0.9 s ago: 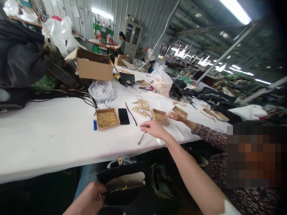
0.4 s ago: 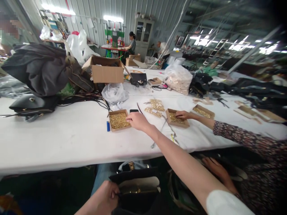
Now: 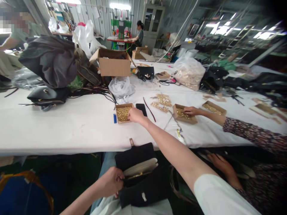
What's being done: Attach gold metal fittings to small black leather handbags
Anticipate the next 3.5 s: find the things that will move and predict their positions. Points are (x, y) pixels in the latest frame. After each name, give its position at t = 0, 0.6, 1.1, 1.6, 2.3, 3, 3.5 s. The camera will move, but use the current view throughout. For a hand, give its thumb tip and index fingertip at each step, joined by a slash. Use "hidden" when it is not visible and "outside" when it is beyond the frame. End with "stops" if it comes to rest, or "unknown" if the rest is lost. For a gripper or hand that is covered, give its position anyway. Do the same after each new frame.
left hand: (121, 188)/(123, 186) (120, 191)/(121, 191) (123, 191)/(125, 192) (121, 187)/(123, 190) (122, 185)/(124, 190) (122, 186)/(124, 192) (124, 189)/(124, 194)
right hand: (129, 119)/(129, 117) (117, 153)/(118, 153) (131, 189)/(128, 188) (128, 185)/(127, 187) (128, 185)/(126, 189) (127, 186)/(125, 181) (128, 186)/(126, 182)

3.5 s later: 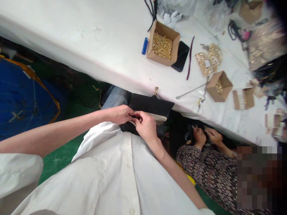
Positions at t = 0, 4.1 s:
small black leather handbag: (149, 115) (173, 156)
left hand: (132, 119)/(130, 122) (171, 150)/(167, 147)
right hand: (135, 119)/(134, 115) (166, 142)/(161, 139)

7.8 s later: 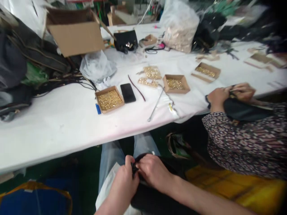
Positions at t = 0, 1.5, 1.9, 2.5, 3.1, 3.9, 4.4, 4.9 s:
small black leather handbag: (159, 188) hidden hidden hidden (154, 195) (157, 195) (157, 195) (158, 193)

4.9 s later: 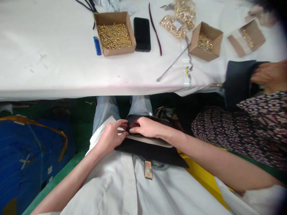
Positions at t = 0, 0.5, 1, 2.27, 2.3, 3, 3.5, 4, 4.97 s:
left hand: (127, 133)/(130, 123) (122, 127)/(125, 127) (122, 129)/(127, 128) (127, 128)/(128, 127) (127, 128)/(128, 127) (128, 127)/(130, 124) (127, 127)/(128, 124) (126, 126)/(126, 124) (129, 131)/(131, 128)
right hand: (130, 131)/(129, 131) (128, 129)/(127, 130) (128, 132)/(126, 130) (132, 130)/(129, 130) (132, 129)/(130, 130) (135, 126)/(132, 126) (133, 125)/(131, 126) (130, 126)/(129, 126) (132, 129)/(131, 128)

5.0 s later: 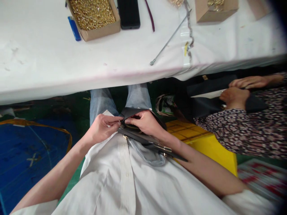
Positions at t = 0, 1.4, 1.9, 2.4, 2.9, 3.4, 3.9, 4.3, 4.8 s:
small black leather handbag: (145, 133) (141, 136) (141, 137) (140, 137) (141, 138) (142, 139) (143, 137) (145, 138) (140, 133)
left hand: (122, 124)/(125, 121) (120, 124)/(119, 127) (119, 126)/(112, 129) (120, 124)/(124, 126) (123, 123)/(129, 120) (126, 124)/(128, 121) (127, 123)/(127, 112) (122, 118)/(124, 109) (109, 134)/(118, 142)
right hand: (126, 121)/(124, 121) (127, 121)/(124, 117) (127, 121)/(125, 118) (130, 121)/(124, 115) (131, 121)/(125, 118) (133, 121)/(123, 117) (131, 120)/(125, 118) (126, 115)/(122, 116) (126, 114)/(123, 107)

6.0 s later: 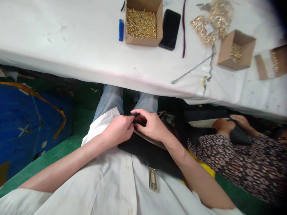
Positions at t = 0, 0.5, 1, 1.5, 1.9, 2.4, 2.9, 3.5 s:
small black leather handbag: (149, 146) (148, 145) (147, 143) (147, 142) (147, 139) (149, 139) (144, 130) (145, 127)
left hand: (131, 123)/(134, 126) (131, 122)/(135, 124) (130, 122)/(134, 123) (130, 120)/(133, 117) (134, 118)/(141, 114) (129, 119)/(132, 120) (127, 114)/(129, 117) (127, 116)/(130, 121)
right hand: (138, 125)/(131, 113) (139, 124)/(132, 116) (138, 123)/(133, 116) (137, 123)/(133, 112) (139, 121)/(135, 106) (137, 122)/(132, 107) (142, 121)/(137, 109) (136, 120)/(135, 123)

